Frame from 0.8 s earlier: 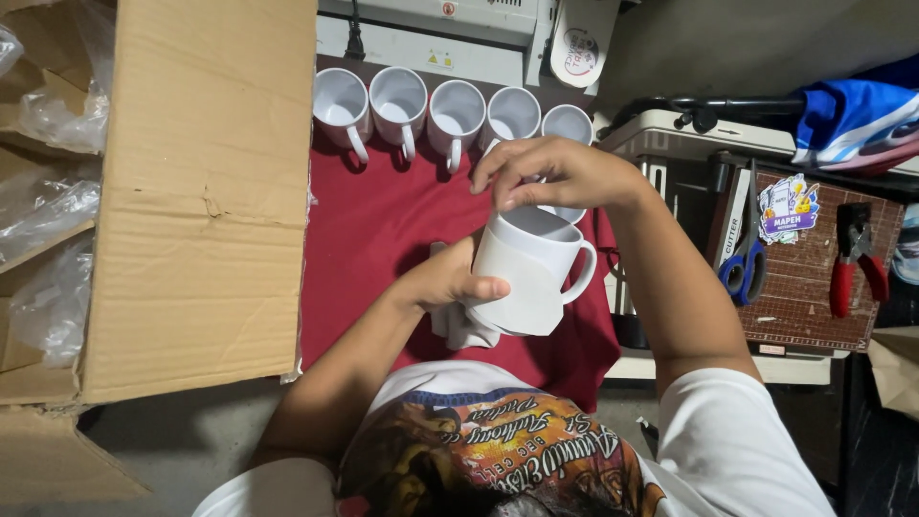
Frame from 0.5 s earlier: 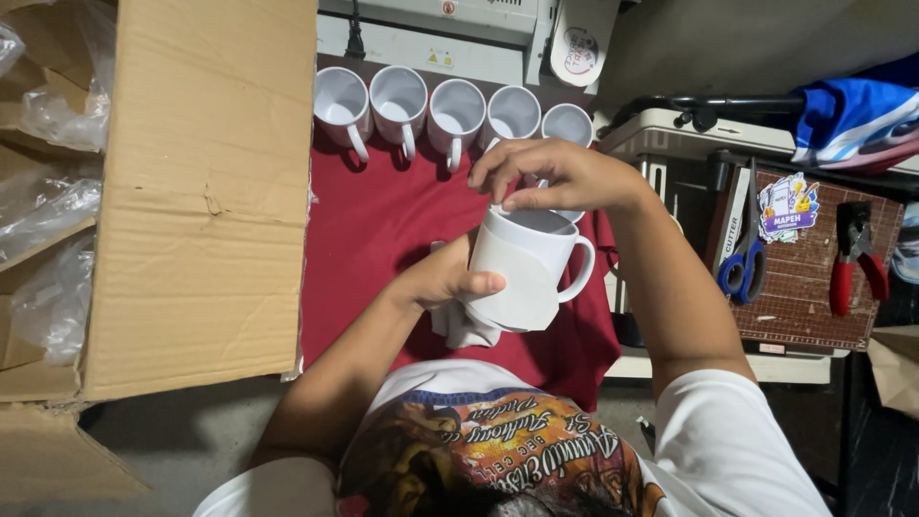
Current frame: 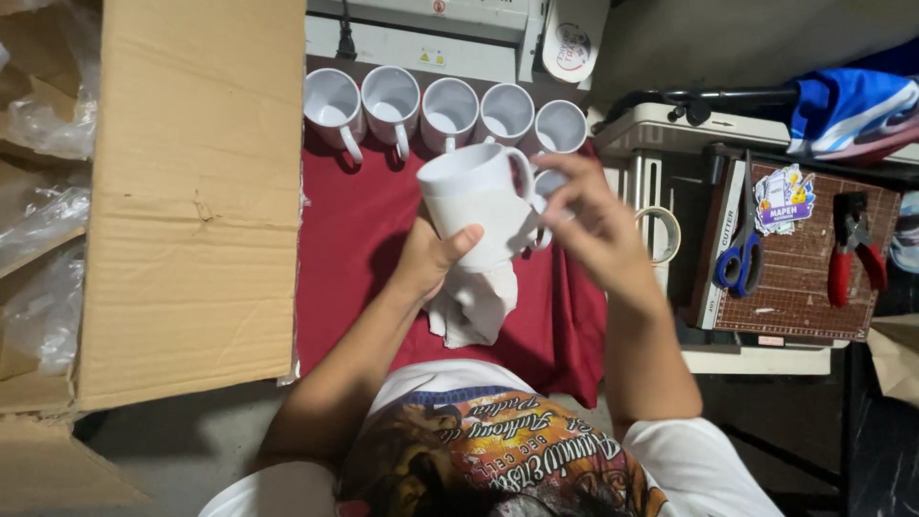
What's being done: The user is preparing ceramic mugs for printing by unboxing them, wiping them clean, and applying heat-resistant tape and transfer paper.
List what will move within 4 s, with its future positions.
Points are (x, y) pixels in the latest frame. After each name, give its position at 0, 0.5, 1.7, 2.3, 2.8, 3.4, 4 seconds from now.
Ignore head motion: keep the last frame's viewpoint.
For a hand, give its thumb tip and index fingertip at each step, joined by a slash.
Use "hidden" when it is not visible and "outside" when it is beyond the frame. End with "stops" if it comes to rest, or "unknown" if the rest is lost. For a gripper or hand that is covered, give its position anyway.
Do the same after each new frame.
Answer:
white ceramic mug with paper wrap: (475, 207) (468, 204) (473, 210) (478, 248) (462, 234) (481, 182) (478, 186)
left hand: (479, 232)/(477, 184) (478, 232)/(467, 179) (480, 246)/(471, 185) (474, 294)/(461, 209) (439, 250)/(439, 203) (439, 181)/(453, 183) (439, 186)/(439, 188)
right hand: (547, 214)/(551, 212) (523, 210)/(528, 207) (524, 212)/(525, 210) (522, 227)/(531, 220) (504, 232)/(496, 240) (483, 216)/(485, 216) (481, 214)/(485, 214)

